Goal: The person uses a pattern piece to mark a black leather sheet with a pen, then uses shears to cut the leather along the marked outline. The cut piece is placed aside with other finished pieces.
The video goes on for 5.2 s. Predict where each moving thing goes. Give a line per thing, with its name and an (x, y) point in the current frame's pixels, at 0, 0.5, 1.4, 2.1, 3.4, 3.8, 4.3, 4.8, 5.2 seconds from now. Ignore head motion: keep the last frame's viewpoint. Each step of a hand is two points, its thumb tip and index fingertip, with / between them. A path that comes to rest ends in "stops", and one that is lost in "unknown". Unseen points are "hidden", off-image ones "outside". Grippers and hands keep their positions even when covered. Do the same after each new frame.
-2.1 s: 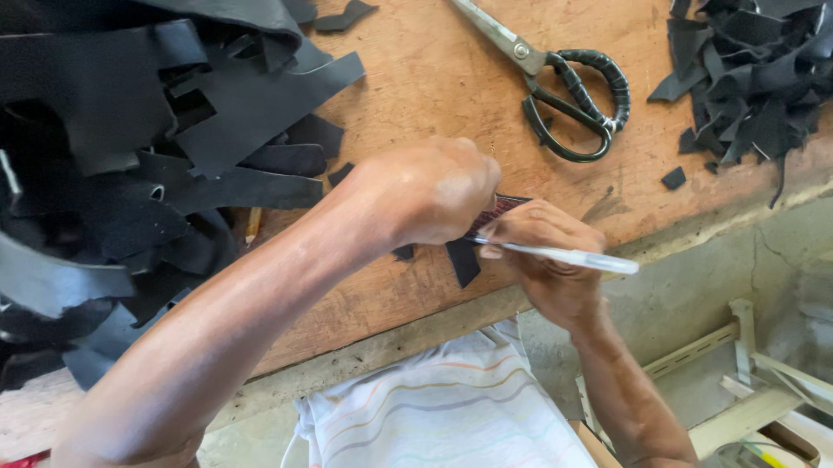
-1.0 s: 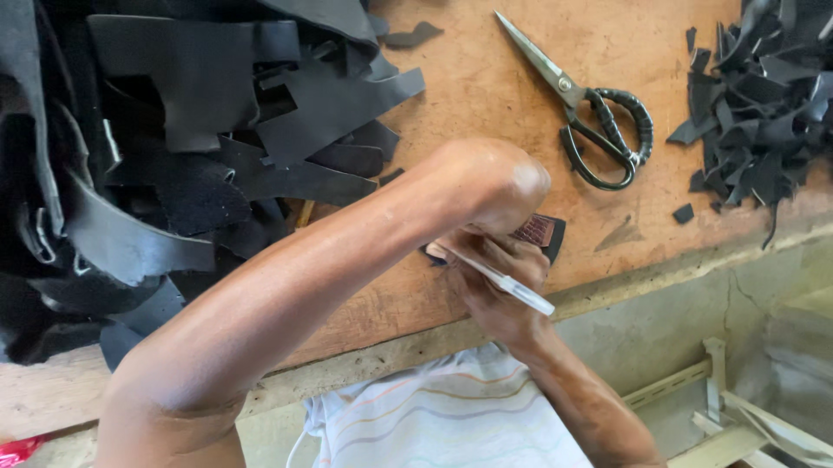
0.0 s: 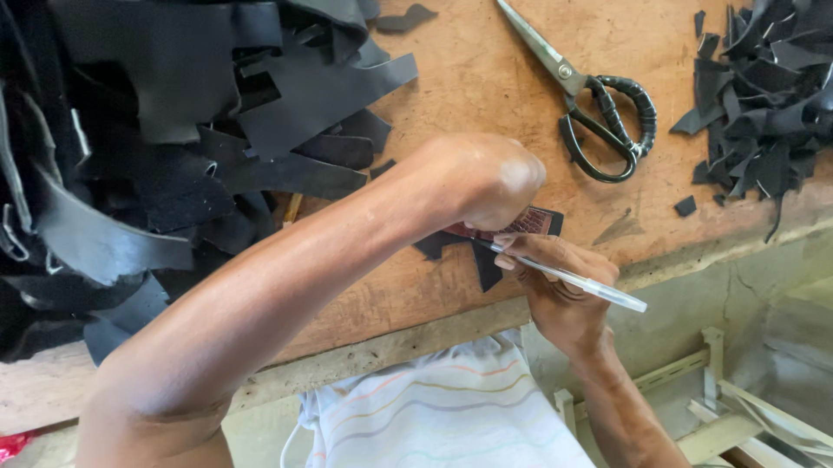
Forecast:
white ballpoint pen: (562, 274) (580, 276) (523, 197) (736, 156) (556, 250) (557, 238) (561, 220) (563, 258) (556, 202)
reddish-brown textured pattern strip: (508, 225) (468, 211) (487, 217) (653, 168) (660, 126) stops
curved black leather piece with tab: (440, 242) (440, 242) (440, 242) (448, 216) (443, 212) stops
left hand: (483, 218)/(492, 216) (498, 231)/(504, 230) (485, 248)/(515, 183) (484, 252)/(501, 198) (482, 264)/(487, 239) stops
right hand: (500, 256)/(505, 238) (528, 258)/(536, 247) (519, 246)/(536, 203) (681, 216)/(722, 182) (508, 245)/(520, 230) (512, 236)/(518, 224) (505, 203)/(510, 195) (514, 242)/(518, 231) (509, 186)/(516, 182)

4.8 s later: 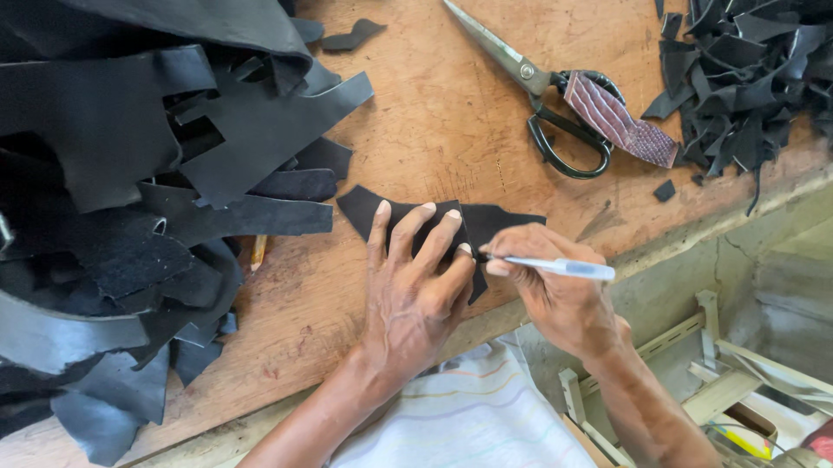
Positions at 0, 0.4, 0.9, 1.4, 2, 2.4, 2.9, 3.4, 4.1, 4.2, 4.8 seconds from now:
white ballpoint pen: (547, 265) (533, 209) (393, 6) stops
black-handled metal shears: (535, 79) (535, 79) (535, 79) (549, 79) (573, 42) (539, 75) (483, 150) (478, 178) (495, 245) (496, 242) (490, 246)
small notched black leather piece: (495, 222) (495, 222) (495, 222) (501, 215) (403, 140) (405, 133) (406, 123) (417, 128) (420, 132) stops
curved black leather piece with tab: (419, 229) (420, 229) (423, 261) (390, 265) stops
left hand: (465, 280)/(465, 257) (467, 277)/(468, 258) (425, 292)/(433, 248) (483, 241)/(483, 184) (421, 162)/(427, 159) (405, 154)/(429, 148) (396, 144)/(423, 140) (406, 152)/(425, 143) (406, 147)/(421, 144) (404, 147)/(422, 149) (411, 150)/(429, 159)
right hand: (495, 258)/(497, 246) (482, 204)/(488, 198) (505, 97)/(522, 87) (586, 155)/(607, 104) (607, 140)/(583, 113) (568, 140)/(597, 88) (512, 238)/(551, 159) (553, 230)/(495, 213) (486, 325)/(486, 299) (483, 316)/(489, 299) (474, 320)/(483, 300)

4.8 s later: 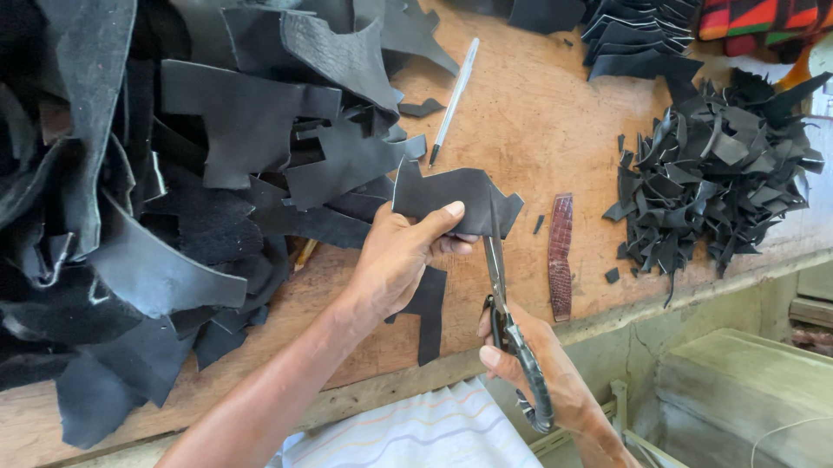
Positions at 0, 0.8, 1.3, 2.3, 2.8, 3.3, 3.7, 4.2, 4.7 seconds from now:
black-handled metal shears: (498, 292) (497, 291) (495, 293) (494, 284) (494, 284) (498, 276) (499, 279) (513, 272) (544, 286)
small notched black leather piece: (452, 198) (451, 198) (450, 197) (452, 201) (452, 203) (456, 207) (455, 210) (477, 223) (462, 200)
left hand: (458, 207)/(467, 217) (456, 206)/(463, 209) (455, 205)/(465, 213) (456, 205)/(459, 206) (457, 205)/(459, 206) (464, 213)/(462, 203) (465, 214)/(465, 205) (492, 234)/(500, 241) (483, 228)/(477, 223)
right hand: (482, 349)/(483, 337) (478, 343)/(486, 348) (477, 345)/(485, 351) (475, 333)/(482, 338) (475, 334)/(485, 342) (480, 324)/(486, 327) (486, 330)/(492, 334) (490, 322)/(496, 318) (522, 345)/(520, 331)

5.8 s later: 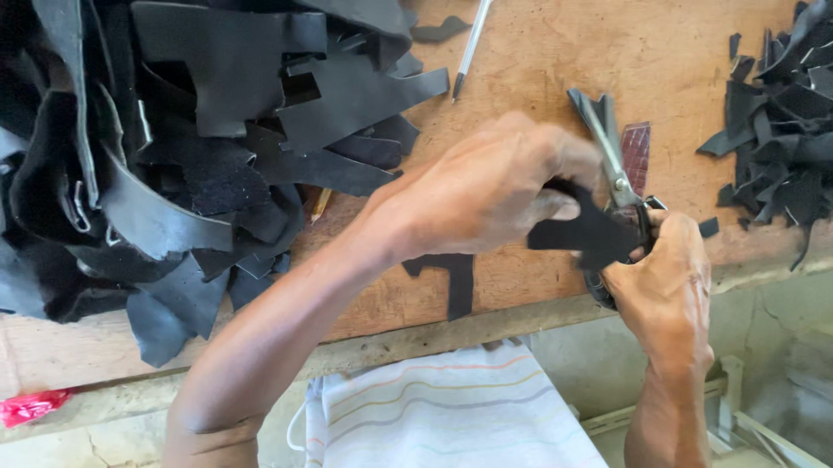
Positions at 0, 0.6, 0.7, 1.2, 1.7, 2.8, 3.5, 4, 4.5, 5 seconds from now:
small notched black leather piece: (582, 227) (527, 222) (527, 222) (530, 224) (518, 260) (532, 251) (513, 252) (503, 255) (519, 252) (527, 171)
curved black leather piece with tab: (440, 265) (440, 265) (440, 265) (437, 243) (435, 239) (449, 232) (433, 235) (430, 236) (443, 251) (443, 251)
left hand: (573, 216)/(591, 195) (459, 218)/(471, 188) (435, 249)/(439, 205) (428, 275)/(404, 197) (428, 273)/(400, 199) (398, 246)/(394, 206) (422, 276)/(402, 204) (425, 272)/(411, 209) (441, 272)/(416, 210) (505, 165)/(513, 152)
right hand: (587, 246)/(641, 218) (567, 264)/(598, 216) (550, 266)/(589, 205) (520, 268)/(570, 200) (523, 297)/(553, 228) (524, 298)/(548, 220) (504, 284)/(527, 229) (499, 290)/(506, 236) (521, 257)/(527, 226) (602, 260)/(647, 223)

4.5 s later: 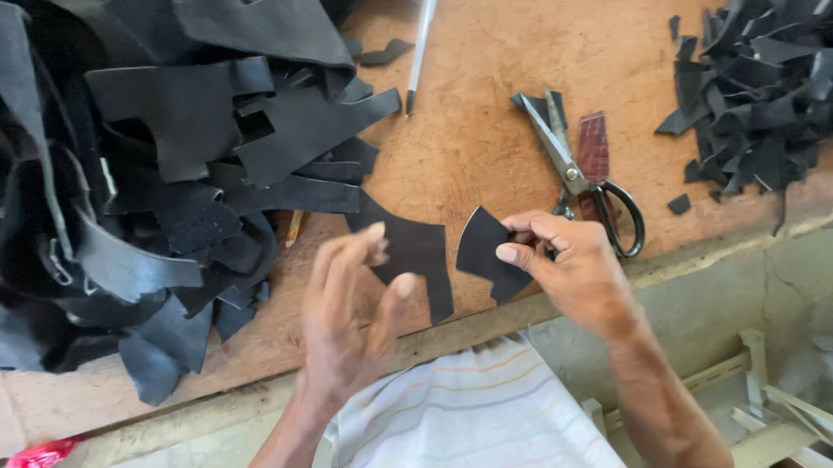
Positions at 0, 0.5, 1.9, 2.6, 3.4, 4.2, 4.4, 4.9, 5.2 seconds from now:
black-handled metal shears: (574, 179) (574, 179) (520, 267) (518, 260) (572, 247) (520, 279) (517, 278) (518, 271) (519, 270)
small notched black leather piece: (491, 252) (486, 174) (460, 188) (461, 189) (446, 168) (459, 174) stops
left hand: (414, 280)/(382, 224) (466, 172)/(473, 158) (464, 192)/(483, 177) (470, 195)/(490, 180) (464, 186)/(468, 191) (474, 194)/(485, 186) (478, 197)/(487, 187) (471, 187)/(487, 189) (472, 185)/(488, 189)
right hand: (495, 257)/(498, 226) (575, 250)/(613, 209) (502, 334)/(509, 302) (502, 315)/(506, 303) (535, 312)/(535, 297) (497, 338)/(509, 314) (495, 335)/(510, 313) (501, 330)/(507, 321) (503, 328)/(508, 321)

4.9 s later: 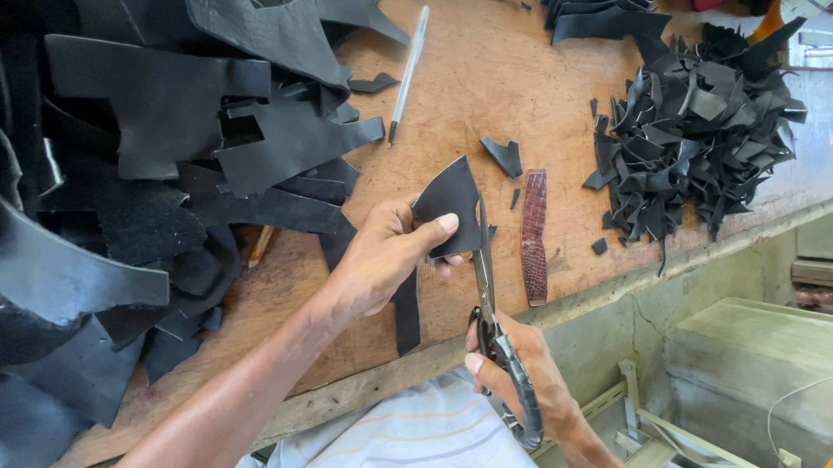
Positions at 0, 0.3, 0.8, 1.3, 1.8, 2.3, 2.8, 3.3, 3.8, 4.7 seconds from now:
small notched black leather piece: (449, 205) (449, 204) (448, 207) (451, 208) (455, 215) (456, 215) (460, 217) (463, 222) (462, 223) (452, 239)

